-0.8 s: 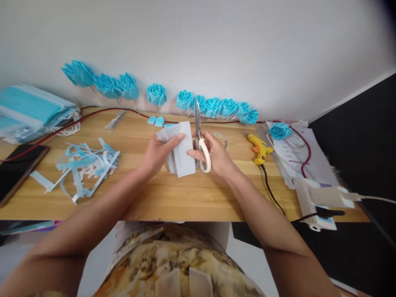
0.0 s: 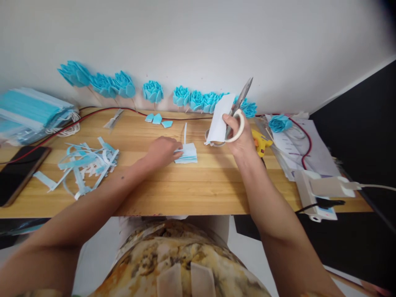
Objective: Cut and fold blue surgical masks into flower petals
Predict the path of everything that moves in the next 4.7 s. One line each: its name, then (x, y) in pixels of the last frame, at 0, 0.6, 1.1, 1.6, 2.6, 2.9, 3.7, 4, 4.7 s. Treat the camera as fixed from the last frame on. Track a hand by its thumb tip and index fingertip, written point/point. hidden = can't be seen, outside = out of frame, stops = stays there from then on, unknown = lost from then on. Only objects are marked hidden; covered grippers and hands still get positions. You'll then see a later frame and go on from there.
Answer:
white-handled scissors: (238, 110) (232, 113) (226, 114) (230, 113) (232, 113) (231, 113) (226, 114) (221, 116) (231, 111)
blue and white pleated mask piece: (219, 119) (215, 121) (209, 126) (213, 124) (215, 122) (214, 123) (211, 124) (206, 127) (181, 129)
thin white mask edge strip: (185, 134) (161, 126) (121, 135) (76, 146) stops
left hand: (180, 151)/(179, 153) (159, 132)/(158, 135) (81, 148)/(81, 147) (183, 150)/(182, 155) (183, 149)/(181, 154) (182, 157)/(180, 160) (187, 164)/(185, 162) (188, 170)/(191, 166) (178, 129)/(182, 127)
right hand: (221, 115)/(227, 112) (218, 117)/(224, 113) (212, 121)/(218, 116) (215, 119)/(222, 114) (217, 118)/(222, 112) (216, 118)/(220, 114) (212, 120)/(216, 115) (207, 124)/(210, 118) (222, 119)/(221, 109)

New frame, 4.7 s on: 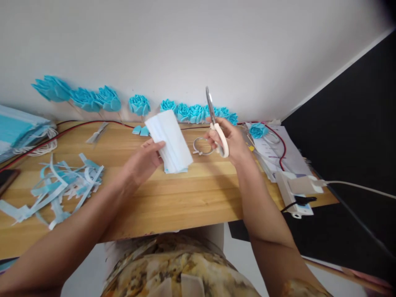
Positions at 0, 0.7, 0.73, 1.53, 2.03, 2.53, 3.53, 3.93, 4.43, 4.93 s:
white-handled scissors: (215, 124) (215, 137) (215, 138) (215, 153) stops
blue and white pleated mask piece: (170, 142) (170, 150) (171, 150) (168, 151) (175, 160) (168, 153) (186, 141) (181, 148) (178, 146) (175, 154)
left hand: (166, 142)/(171, 140) (168, 149)/(170, 142) (168, 149)/(170, 142) (158, 139)/(162, 145) (165, 145)/(165, 156) unknown
right hand: (207, 132)/(206, 122) (201, 135)/(199, 136) (197, 136)/(194, 141) (181, 149)/(183, 152) (188, 143)/(199, 157) (182, 146)/(186, 157) (202, 131)/(209, 146) (196, 137)/(201, 150) (192, 138)/(193, 144) (194, 140)/(189, 146)

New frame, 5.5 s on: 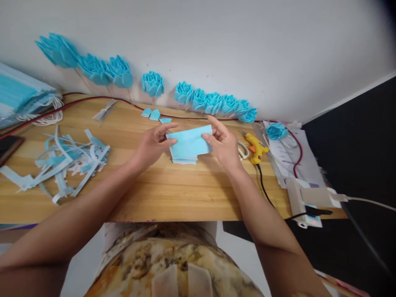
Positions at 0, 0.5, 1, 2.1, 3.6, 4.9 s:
blue and white pleated mask piece: (189, 142) (190, 140) (193, 140) (191, 140) (193, 144) (192, 130)
left hand: (177, 141)/(178, 126) (178, 136)/(173, 141) (184, 137)/(173, 140) (179, 131)/(176, 141) (181, 133)/(175, 144) (181, 135)/(172, 141)
right hand: (201, 134)/(206, 117) (203, 133)/(206, 125) (212, 128)/(212, 138) (208, 128)/(208, 138) (211, 127)/(212, 140) (211, 126)/(213, 140)

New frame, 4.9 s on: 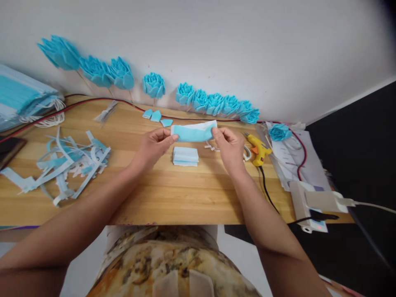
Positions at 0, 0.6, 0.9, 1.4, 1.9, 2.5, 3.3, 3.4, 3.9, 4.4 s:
blue and white pleated mask piece: (194, 132) (196, 136) (198, 138) (198, 138) (199, 140) (198, 141) (198, 140) (197, 140) (198, 140) (184, 168)
left hand: (182, 137)/(172, 142) (185, 138)/(175, 145) (186, 140)/(176, 147) (187, 144)/(177, 145) (184, 139)/(182, 145) (184, 140)/(176, 148) (185, 141)/(179, 144) (184, 140)/(178, 145) (185, 142)/(176, 147) (193, 153)/(191, 152)
right hand: (212, 128)/(214, 142) (217, 128)/(215, 131) (221, 126)/(218, 135) (222, 126)/(219, 133) (222, 128)/(220, 132) (221, 128)/(219, 133) (220, 127)/(218, 133) (219, 127)/(217, 133) (219, 128)/(219, 133) (193, 148)/(195, 151)

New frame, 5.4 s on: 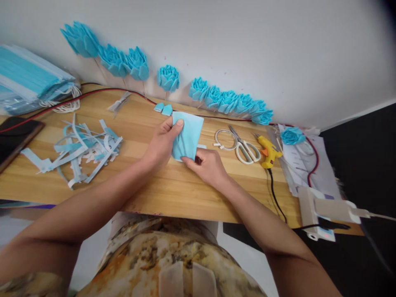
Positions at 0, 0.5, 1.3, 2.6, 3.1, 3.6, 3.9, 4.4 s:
blue and white pleated mask piece: (186, 137) (194, 144) (192, 147) (202, 157) (211, 141) (209, 139) (209, 139) (220, 128)
left hand: (188, 118)/(187, 126) (197, 129)/(186, 139) (194, 131)/(184, 143) (203, 148)/(199, 151) (199, 138)/(189, 141) (195, 132)/(188, 133) (194, 130)/(187, 130) (201, 133)/(197, 131)
right hand: (183, 158)/(197, 165) (188, 151)/(201, 164) (210, 135)/(207, 148) (217, 134)/(215, 143) (239, 125)/(233, 136) (236, 126)/(231, 137) (236, 126)/(230, 137) (250, 121)/(239, 135)

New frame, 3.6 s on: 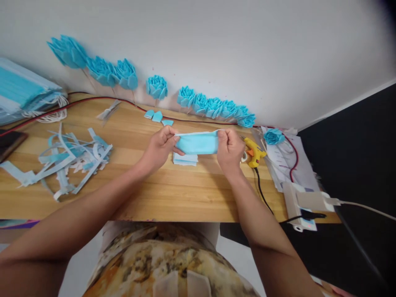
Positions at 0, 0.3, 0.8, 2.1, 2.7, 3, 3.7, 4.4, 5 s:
blue and white pleated mask piece: (197, 144) (197, 143) (206, 132) (203, 139) (201, 140) (201, 140) (183, 156) (193, 156) (196, 149)
left hand: (183, 137)/(177, 139) (182, 135)/(176, 135) (188, 138)/(185, 137) (182, 133)/(188, 142) (188, 143)/(180, 150) (187, 141)/(181, 147) (186, 139)/(178, 141) (192, 155)/(183, 160) (191, 149)/(181, 155)
right hand: (221, 130)/(217, 140) (220, 130)/(217, 140) (232, 126)/(225, 138) (231, 129)/(222, 139) (229, 129)/(223, 140) (228, 128)/(222, 139) (190, 144)/(189, 133) (203, 131)/(204, 140) (210, 126)/(210, 135)

